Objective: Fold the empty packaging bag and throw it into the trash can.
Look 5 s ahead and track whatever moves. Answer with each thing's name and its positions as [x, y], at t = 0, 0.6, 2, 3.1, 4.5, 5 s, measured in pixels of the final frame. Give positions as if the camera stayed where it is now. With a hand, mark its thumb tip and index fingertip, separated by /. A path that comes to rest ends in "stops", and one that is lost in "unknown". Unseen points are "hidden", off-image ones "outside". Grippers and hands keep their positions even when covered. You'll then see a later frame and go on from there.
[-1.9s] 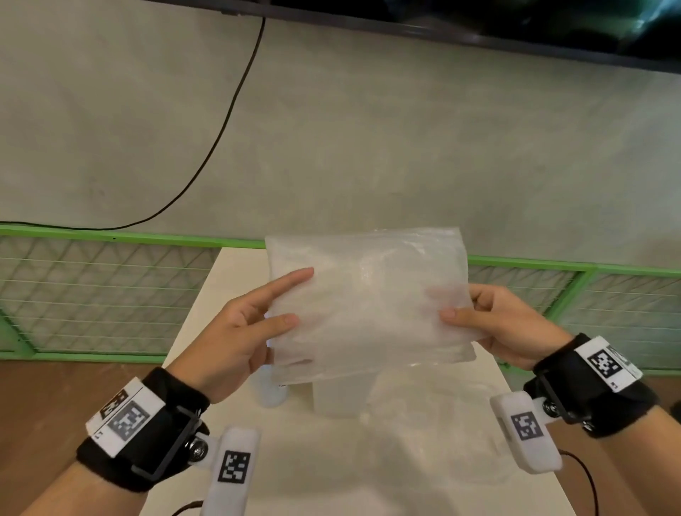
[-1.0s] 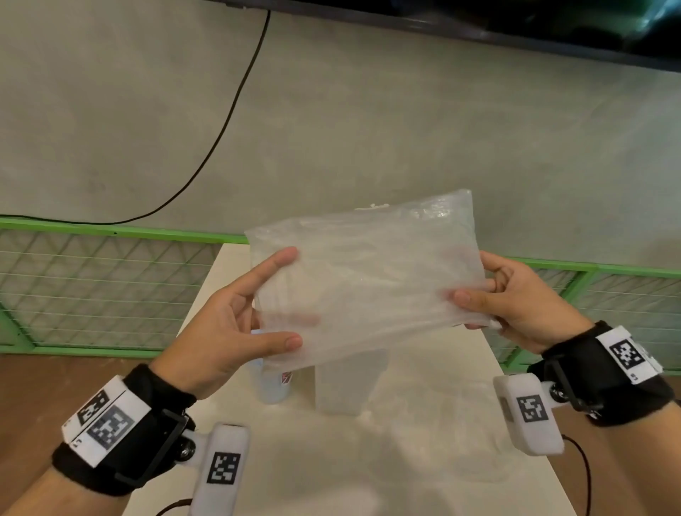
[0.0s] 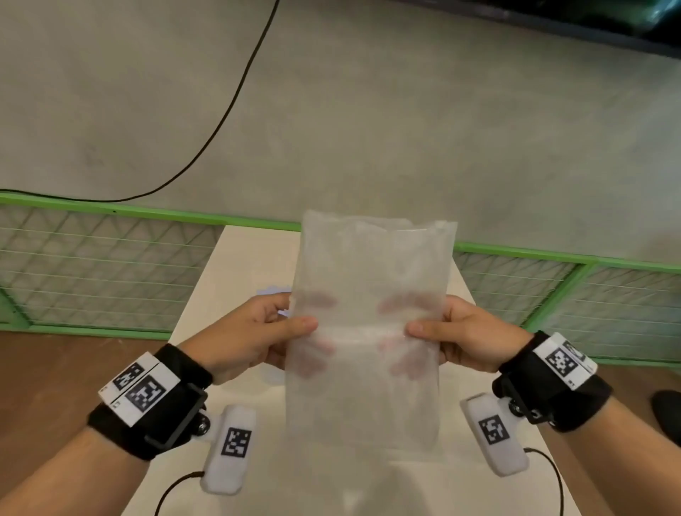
translucent plastic bag: [368, 332] [384, 358] [369, 241] [397, 348] [294, 384] [281, 420]
clear plastic bag with label: [442, 420] [442, 420] [442, 420] [442, 420] [442, 420] [473, 394]
left hand: [327, 320]/[334, 303] [293, 311]/[320, 315] [356, 313]/[327, 237] [334, 308]/[354, 324] [264, 411]/[300, 390] [296, 443]/[287, 416]
right hand: [408, 320]/[382, 304] [433, 325]/[437, 313] [451, 283]/[381, 270] [440, 337]/[433, 333] [389, 442]/[386, 422] [415, 407]/[415, 415]

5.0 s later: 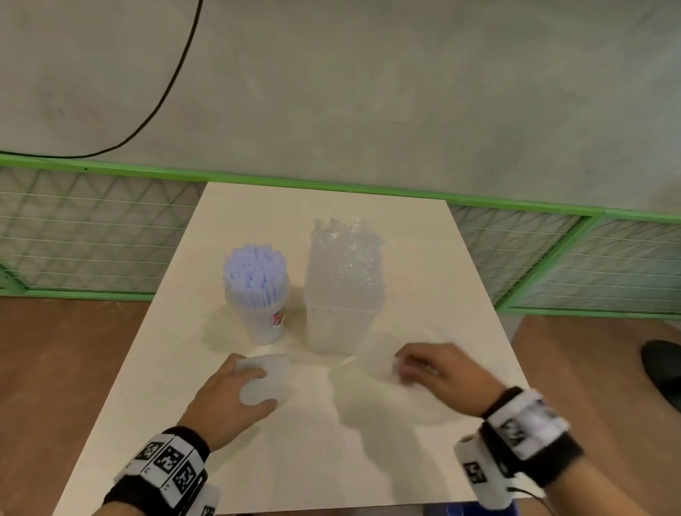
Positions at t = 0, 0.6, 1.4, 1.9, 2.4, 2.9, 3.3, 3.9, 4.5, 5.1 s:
translucent plastic bag: [263, 380] [387, 329] [252, 266] [342, 269] [328, 282] [341, 342] [326, 312] [319, 313] [328, 304] [319, 326]
clear plastic bag with label: [431, 372] [494, 484] [482, 416] [465, 245] [469, 195] [444, 139] [440, 163] [451, 123] [473, 180] [499, 149]
left hand: [278, 402]/[270, 376] [379, 347]/[390, 326] [245, 272]/[268, 248] [355, 285]/[349, 263] [320, 306]/[331, 273] [343, 322]/[346, 315] [310, 285]/[325, 284] [318, 269]/[322, 289] [327, 288]/[329, 279] [316, 307]/[314, 310]
right hand: [398, 366]/[398, 374] [501, 290]/[492, 284] [475, 297]/[459, 284] [538, 180]/[484, 151] [478, 217]/[464, 201] [474, 217]/[453, 154] [476, 193]/[468, 141] [475, 208]/[505, 122] [469, 236]/[519, 117] [503, 231]/[537, 111]

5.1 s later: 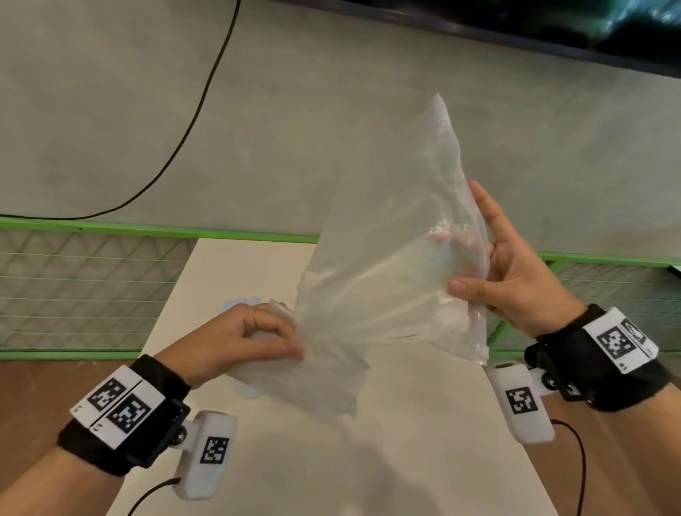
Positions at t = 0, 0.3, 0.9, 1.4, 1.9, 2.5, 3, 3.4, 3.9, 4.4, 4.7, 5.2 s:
translucent plastic bag: [305, 370] [300, 325] [293, 281] [301, 254] [295, 328] [313, 338] [324, 303] [281, 324] [271, 332] [273, 340] [312, 363] [308, 329]
clear plastic bag with label: [399, 250] [372, 308] [362, 277] [388, 341] [409, 308] [381, 292] [369, 242] [369, 280] [370, 318] [365, 336] [370, 305] [352, 278]
left hand: [302, 353]/[301, 356] [312, 279]/[333, 293] [299, 282]/[307, 261] [288, 283]/[294, 293] [265, 300]/[310, 296] [314, 352]/[337, 316] [351, 315]/[343, 269] [256, 285]/[299, 289] [297, 327]/[315, 301] [290, 298]/[306, 297] [299, 287]/[328, 306] [296, 299]/[315, 288]
right hand: [453, 282]/[473, 188] [440, 333]/[431, 228] [429, 281]/[429, 275] [475, 256]/[452, 264] [498, 279]/[472, 249] [452, 319]/[447, 218] [418, 296]/[385, 271] [420, 289]/[406, 262] [417, 309]/[393, 290] [444, 311]/[415, 319] [456, 295]/[417, 297] [420, 269]/[389, 247]

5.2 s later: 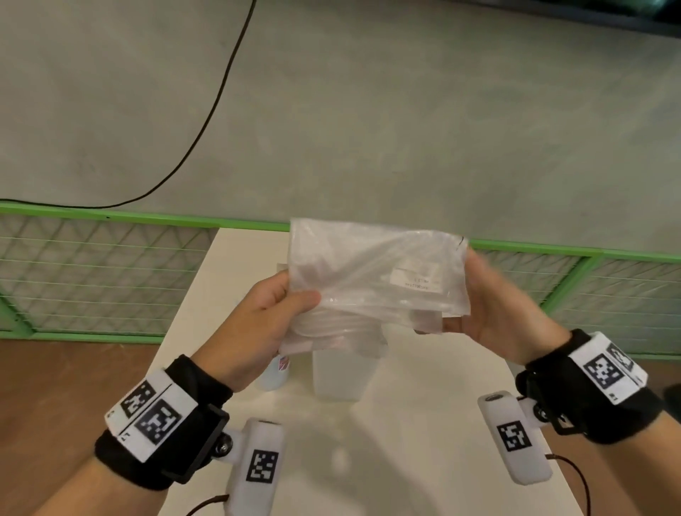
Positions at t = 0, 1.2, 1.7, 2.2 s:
translucent plastic bag: [330, 328] [320, 325] [320, 312] [295, 301]
clear plastic bag with label: [378, 275] [403, 278] [358, 299] [334, 290]
left hand: [317, 295]/[337, 284] [340, 303]/[345, 282] [333, 287]/[343, 295] [334, 298]/[336, 276]
right hand: [456, 267]/[417, 241] [407, 266]/[410, 244] [372, 300]/[362, 267] [341, 303]/[337, 259]

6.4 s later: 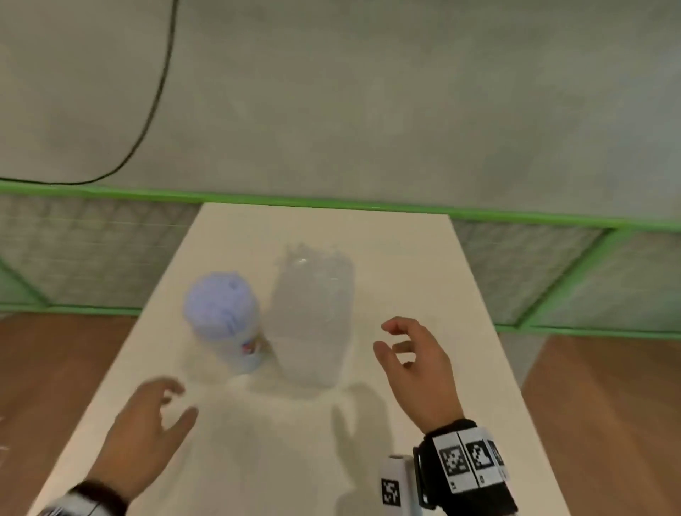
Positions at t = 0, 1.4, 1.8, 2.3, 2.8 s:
cup of blue-white straws: [226, 321] [280, 290] [294, 239] [301, 201] [302, 197]
clear container of wrapped straws: [311, 316] [380, 290] [371, 239] [361, 204] [358, 198]

